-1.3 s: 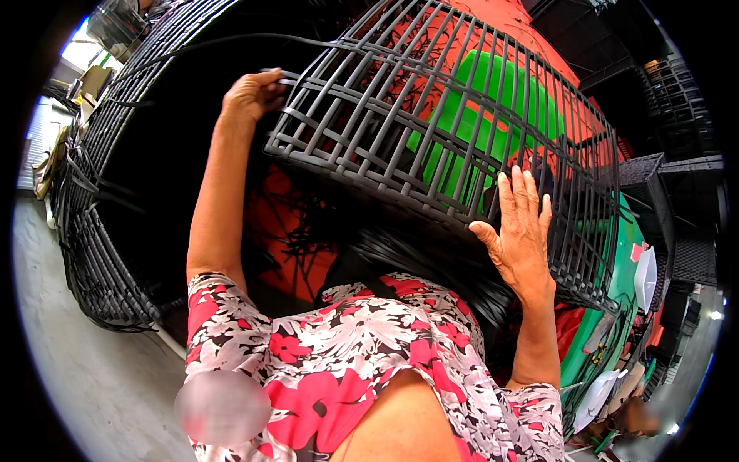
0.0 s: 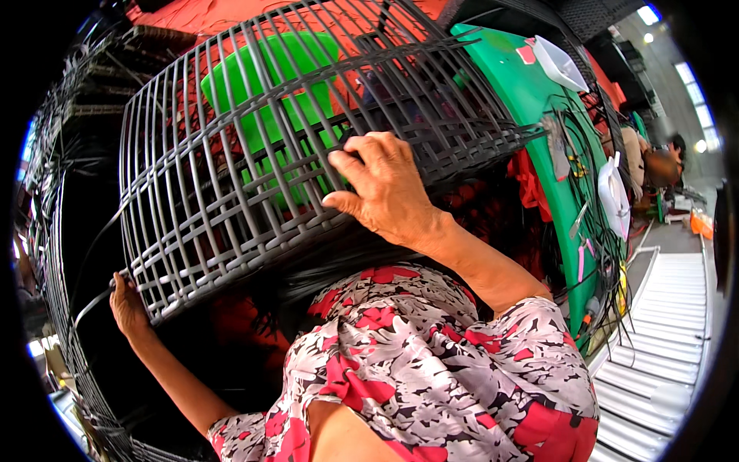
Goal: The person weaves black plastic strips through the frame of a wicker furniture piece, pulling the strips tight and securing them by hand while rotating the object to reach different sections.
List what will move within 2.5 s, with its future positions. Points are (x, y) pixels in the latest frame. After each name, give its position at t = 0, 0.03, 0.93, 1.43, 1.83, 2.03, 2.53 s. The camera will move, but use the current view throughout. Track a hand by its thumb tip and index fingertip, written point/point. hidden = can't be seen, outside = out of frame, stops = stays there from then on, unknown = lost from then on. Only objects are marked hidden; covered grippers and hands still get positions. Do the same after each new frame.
black plastic weaving strip: hidden hidden (486, 176) (531, 177) (560, 92) (540, 127) hidden
long black plastic weaving strip: (90, 305) (90, 304) (85, 260) (91, 251) (87, 259) stops
left hand: (113, 272)/(122, 279) (113, 273)/(121, 279) (111, 282)/(117, 290) (113, 279)/(123, 290) (109, 280)/(118, 281) (103, 290)/(110, 291) (107, 291)/(113, 288)
right hand: (327, 206)/(340, 153) (337, 196)/(354, 148) (494, 162)/(497, 147) (550, 134)/(549, 129) (596, 61)/(589, 44) (553, 89)/(535, 69) (500, 145)/(483, 127)

